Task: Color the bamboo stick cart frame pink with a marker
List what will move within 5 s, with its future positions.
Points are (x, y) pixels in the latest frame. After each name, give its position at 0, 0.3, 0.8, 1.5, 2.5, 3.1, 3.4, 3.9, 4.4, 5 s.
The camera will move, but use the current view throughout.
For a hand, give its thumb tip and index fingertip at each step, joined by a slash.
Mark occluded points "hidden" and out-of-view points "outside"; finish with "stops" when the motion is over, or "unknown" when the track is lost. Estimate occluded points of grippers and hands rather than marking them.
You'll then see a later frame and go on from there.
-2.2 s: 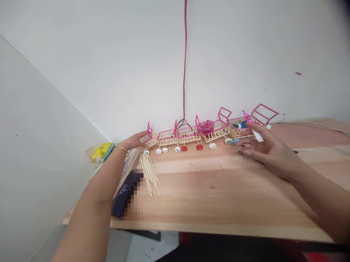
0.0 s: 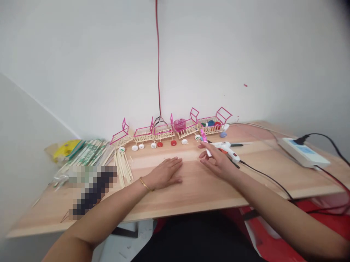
pink and white marker: (206, 144) (205, 146) (199, 146) (184, 115) (179, 123) stops
pair of bamboo sticks: hidden hidden hidden hidden hidden hidden (128, 163) (139, 151) (182, 148) (188, 140)
left hand: (182, 181)/(183, 162) (165, 208)/(173, 181) (124, 211)/(124, 218) (160, 162)/(156, 169) (136, 195)/(139, 200) (125, 165)/(123, 167) (129, 167)/(127, 165) (140, 151)/(137, 156) (183, 151)/(182, 155) (158, 188)/(158, 194)
right hand: (202, 158)/(199, 141) (202, 162)/(198, 144) (199, 161)/(191, 144) (181, 115)/(180, 117) unknown

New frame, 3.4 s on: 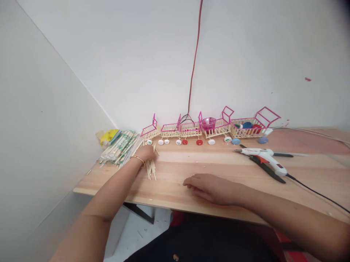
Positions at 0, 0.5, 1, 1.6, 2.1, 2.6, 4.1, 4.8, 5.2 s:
pair of bamboo sticks: (154, 154) (167, 144) (210, 147) (218, 140) (205, 147) (208, 147) (209, 155) (211, 156) (212, 157)
left hand: (155, 158)/(153, 156) (168, 145)/(165, 149) (213, 150)/(210, 154) (183, 182)/(183, 187) (209, 153)/(209, 151) (210, 152)/(212, 151) (215, 153)/(214, 157) (217, 154)/(215, 158) (218, 156)/(216, 161)
right hand: (194, 192)/(184, 187) (196, 169)/(191, 166) (210, 159)/(213, 165) (213, 155)/(214, 159) (206, 160)/(210, 165) (206, 161)/(210, 167) (211, 152)/(208, 151) (212, 150)/(212, 154) (211, 152)/(216, 158)

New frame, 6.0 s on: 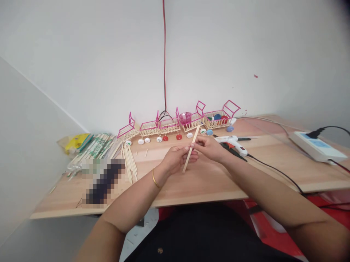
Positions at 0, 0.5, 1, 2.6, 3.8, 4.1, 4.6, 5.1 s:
white hot glue gun: (234, 142) (234, 142) (234, 142) (243, 132) (259, 144) (261, 147) stops
dark-handled cutting pliers: (231, 148) (231, 148) (231, 148) (231, 148) (231, 148) (230, 142) (218, 137) (188, 135)
pair of bamboo sticks: (191, 149) (193, 144) (192, 144) (185, 140) (185, 141) (183, 141) stops
left hand: (192, 147)/(194, 151) (195, 156)/(195, 159) (195, 153)/(197, 154) (188, 143)/(187, 146) (189, 144)/(188, 146) (187, 142)/(185, 145) stops
right hand: (189, 145)/(196, 149) (192, 145)/(198, 148) (190, 145)/(196, 148) (247, 138)/(249, 136) (263, 146)/(265, 146) (239, 151)/(241, 151) (230, 143)/(232, 145) (197, 147)/(196, 143)

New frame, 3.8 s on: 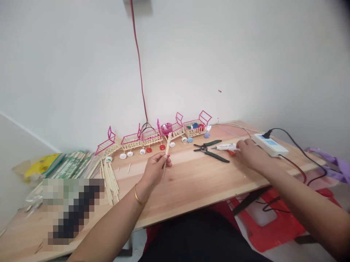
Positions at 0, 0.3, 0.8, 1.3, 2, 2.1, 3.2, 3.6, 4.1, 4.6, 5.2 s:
dark-handled cutting pliers: (208, 150) (205, 149) (192, 146) (164, 147) (175, 153) (175, 154) (177, 156) (181, 166) stops
pair of bamboo sticks: (167, 152) (164, 152) (162, 152) (163, 153) (160, 150) (161, 148) (155, 149) (162, 153) (152, 142) stops
left hand: (170, 155)/(170, 157) (168, 153)/(168, 155) (165, 153)/(165, 154) (166, 154)/(166, 155) (162, 151)/(164, 152) (163, 152)/(166, 153) (158, 149)/(158, 153) (164, 153)/(165, 160) (142, 147)/(144, 145) (144, 149)/(145, 144) (144, 149)/(147, 145)
right hand: (234, 149)/(235, 149) (216, 155)/(218, 156) (207, 149)/(209, 152) (177, 157)/(177, 153) (185, 165)/(177, 148) (186, 165)/(177, 148) (187, 167)/(176, 152) (169, 151)/(165, 146) (164, 138)/(164, 139) (162, 138)/(162, 139) (161, 138)/(161, 139)

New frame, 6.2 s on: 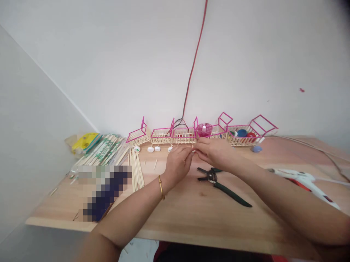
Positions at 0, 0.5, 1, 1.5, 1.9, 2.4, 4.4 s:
dark-handled cutting pliers: (217, 180) (217, 180) (217, 180) (219, 179) (222, 162) (211, 166) (227, 170)
pair of bamboo sticks: (194, 151) (204, 156) (194, 154) (190, 157) (194, 157) (203, 158) (188, 172)
left hand: (193, 153)/(196, 151) (200, 158)/(202, 159) (195, 157)/(191, 160) (194, 157)/(189, 160) (198, 158)/(193, 159) (205, 163)/(198, 163) (198, 163)/(197, 159)
right hand: (196, 150)/(195, 150) (211, 158)/(208, 156) (221, 156)/(215, 151) (234, 191)/(223, 172) (229, 181)/(216, 158) (221, 183)/(208, 157) (232, 181)/(222, 161)

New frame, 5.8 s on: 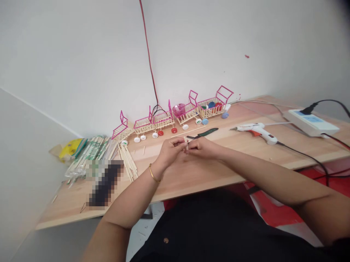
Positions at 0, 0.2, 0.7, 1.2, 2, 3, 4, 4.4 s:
pair of bamboo sticks: (185, 143) (187, 144) (185, 144) (185, 144) (163, 136) (180, 145) (183, 142) (183, 143)
long bamboo stick: (188, 132) (188, 132) (188, 132) (188, 132) (182, 135) (178, 137) (181, 134) (182, 135)
left hand: (189, 144)/(188, 144) (190, 147)/(188, 148) (187, 146)/(186, 148) (189, 147)/(185, 148) (167, 133)/(167, 134) (184, 145)/(183, 145) (186, 152)/(186, 155) (187, 152)/(186, 155)
right hand: (186, 152)/(189, 156) (187, 154)/(190, 158) (186, 152)/(189, 156) (184, 152)/(188, 155) (192, 129)/(194, 132) (179, 127)/(178, 129) (182, 147)/(187, 149) (183, 147)/(187, 150)

